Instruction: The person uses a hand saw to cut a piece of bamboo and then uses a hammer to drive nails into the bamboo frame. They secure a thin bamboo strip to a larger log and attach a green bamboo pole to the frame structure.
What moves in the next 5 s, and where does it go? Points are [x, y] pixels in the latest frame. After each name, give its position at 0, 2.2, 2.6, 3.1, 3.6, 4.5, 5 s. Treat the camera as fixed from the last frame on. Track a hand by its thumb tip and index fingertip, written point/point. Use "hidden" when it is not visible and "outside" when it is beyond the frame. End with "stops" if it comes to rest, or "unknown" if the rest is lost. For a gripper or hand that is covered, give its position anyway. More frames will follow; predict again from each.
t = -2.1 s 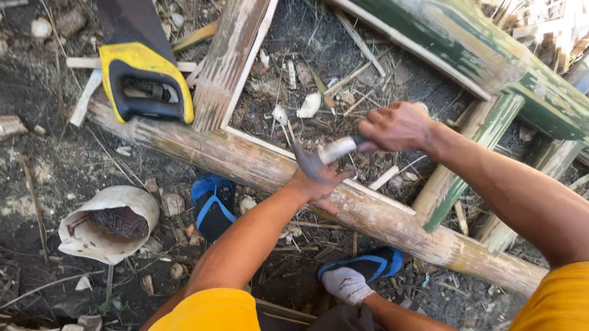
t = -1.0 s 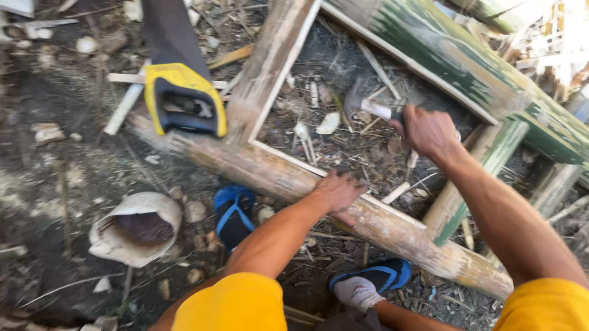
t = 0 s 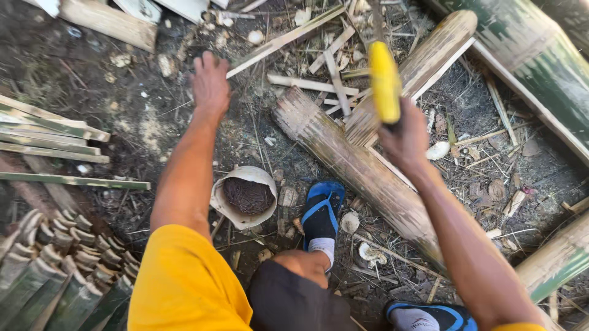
hand saw with yellow handle: [378, 37] outside outside outside outside outside outside
thin bamboo strip: [271, 46] outside outside outside outside outside [295, 156]
left hand: [222, 80]/[226, 72] [564, 233]/[565, 215] outside outside outside [536, 138]/[551, 117] [295, 148]/[292, 130]
right hand: [380, 126]/[388, 106] outside outside outside outside outside outside

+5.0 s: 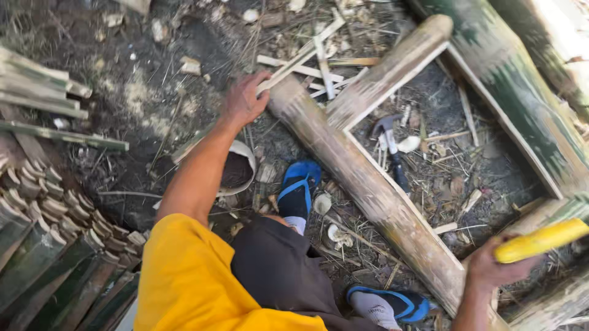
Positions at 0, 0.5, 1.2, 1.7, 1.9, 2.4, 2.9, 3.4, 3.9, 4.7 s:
hand saw with yellow handle: [575, 230] [301, 111] [287, 115] [313, 143] [280, 97] [267, 77] [274, 76] [256, 59] [289, 112] [302, 131]
thin bamboo strip: [262, 87] [264, 84] [272, 89] [274, 80] [276, 78] [280, 81] [280, 78] [243, 115] [242, 120] [244, 116]
left hand: [268, 92]/[268, 76] [267, 91]/[266, 76] [272, 86]/[264, 78] [268, 79]/[273, 84] [275, 80]/[272, 92] [274, 79]/[276, 80] [276, 79]/[277, 76] [274, 80]/[276, 78] [268, 85]/[272, 84] [271, 82]/[273, 83]
right hand: [502, 245]/[531, 254] [333, 184]/[341, 185] [323, 197]/[327, 190] [344, 226]/[346, 213] [314, 179]/[323, 173] [307, 155]/[313, 147] [314, 160]/[320, 150] [300, 134]/[304, 121] [322, 184]/[327, 181] [334, 211]/[337, 207]

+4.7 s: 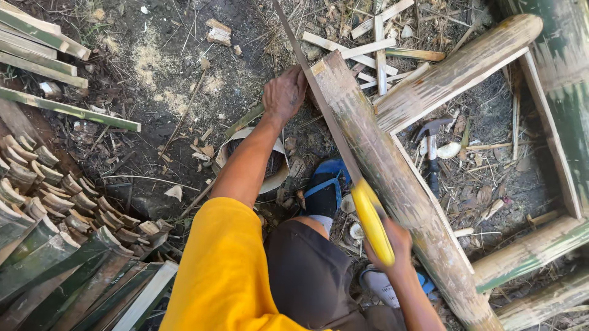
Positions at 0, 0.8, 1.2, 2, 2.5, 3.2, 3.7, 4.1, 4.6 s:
hand saw with yellow handle: [337, 136] [349, 135] [348, 136] [361, 171] [356, 161] [372, 110] [335, 121] [336, 123] [330, 105]
thin bamboo strip: [264, 106] [320, 76] [330, 73] [339, 70] [336, 68] [277, 70] [280, 99] [272, 110] [273, 109]
left hand: [302, 71]/[302, 70] [300, 84]/[296, 99] [319, 76]/[304, 98] [320, 72]/[302, 95] [318, 72]/[308, 84] [285, 85]/[293, 83] [302, 96]/[306, 97] [313, 75]/[308, 68] [314, 77]/[307, 74]
right hand: [367, 229]/[372, 226] [375, 228]/[379, 225] [372, 231]/[374, 227] [383, 259]/[384, 250] [379, 244]/[379, 234] [395, 211]/[400, 206] [359, 204]/[366, 205] [363, 207]/[370, 207] [358, 194]/[366, 182]

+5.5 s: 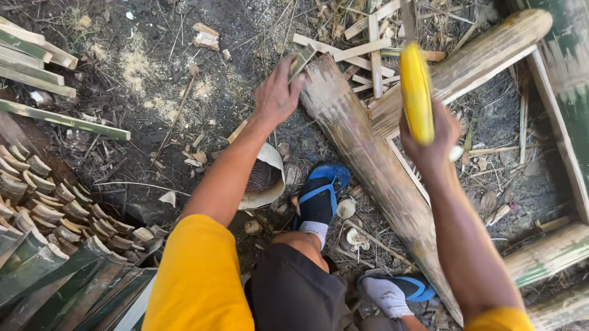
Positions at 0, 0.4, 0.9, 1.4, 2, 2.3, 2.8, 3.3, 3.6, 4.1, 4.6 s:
claw hammer: [435, 152] [435, 152] [462, 168] [439, 255] [455, 268] [442, 268] [450, 270] [440, 249] [430, 244] [432, 237] [413, 198]
hand saw with yellow handle: [410, 32] [427, 55] stops
thin bamboo strip: [274, 92] [321, 124] [391, 171] [409, 182] [409, 182] [409, 182] [403, 165] [404, 167] [401, 167] [402, 167] [396, 179]
left hand: [299, 77]/[291, 60] [333, 136]/[356, 125] [412, 202]/[431, 202] [261, 174]/[253, 168] [283, 126]/[277, 119] [438, 161]/[445, 152] [434, 202]/[436, 198] [433, 203]/[437, 202] [431, 204]/[436, 202] [424, 199]/[438, 193] [247, 165]/[243, 155]
right hand: [405, 109]/[419, 110] [461, 106]/[475, 94] [459, 173]/[479, 168] [442, 257]/[444, 253] [465, 278]/[464, 270] [452, 282]/[450, 275] [465, 286]/[461, 274] [454, 264]/[456, 259] [442, 256]/[445, 255] [439, 247]/[445, 247] [415, 210]/[423, 206]

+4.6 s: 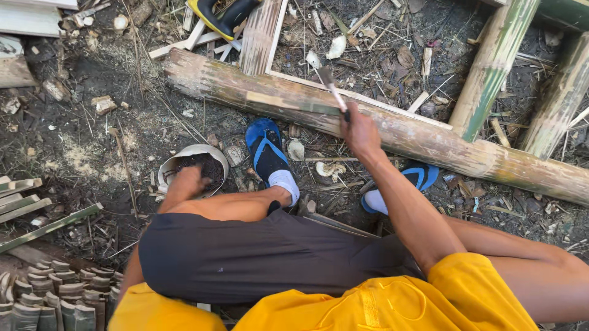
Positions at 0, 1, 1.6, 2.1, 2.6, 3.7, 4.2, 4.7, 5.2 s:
claw hammer: [344, 109] [385, 122] [393, 145] [389, 150] [378, 151] [338, 116] [345, 139] [341, 138] [329, 126]
thin bamboo strip: [304, 106] [347, 115] [347, 112] [349, 109] [349, 110] [343, 116] [343, 116] [346, 110] [344, 110]
left hand: [206, 180]/[200, 174] [348, 108]/[348, 104] [348, 108]/[350, 105] [348, 111]/[349, 106] [349, 112]/[351, 107] [212, 183]/[210, 180] [276, 90]/[279, 90] [298, 97]/[297, 93] [298, 97]/[295, 93]
right hand: [341, 118]/[346, 110] [382, 130]/[387, 117] [394, 148]/[394, 138] [387, 157]/[386, 154] [375, 155]/[380, 155] [332, 125]/[341, 108] [337, 146]/[344, 135] [340, 141]/[340, 131] [328, 129]/[331, 130]

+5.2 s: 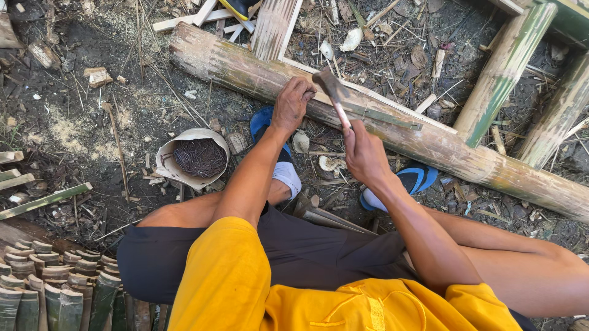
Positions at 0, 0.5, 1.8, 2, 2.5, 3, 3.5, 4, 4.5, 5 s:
claw hammer: [347, 126] [355, 132] [515, 88] [511, 103] [497, 115] [501, 114] [503, 113] [502, 116] [514, 72] [517, 38]
thin bamboo strip: [364, 111] [368, 113] [502, 69] [491, 39] [473, 57] [474, 58] [467, 57] [468, 58] stops
left hand: [313, 94]/[311, 89] [313, 95]/[312, 90] [488, 77]/[494, 54] [479, 45]/[487, 20] [466, 57]/[465, 46] [466, 71]/[464, 49] [461, 70]/[459, 50] [451, 123]/[445, 105] [448, 126]/[441, 116] [450, 125]/[439, 113]
right hand: [347, 129]/[349, 131] [352, 143]/[353, 132] [483, 95]/[499, 86] [484, 103]/[495, 105] [477, 112]/[484, 116] [480, 113]/[486, 117] [482, 112]/[488, 116] [482, 115]/[488, 120] [507, 81]/[522, 57] [510, 42]/[496, 13]

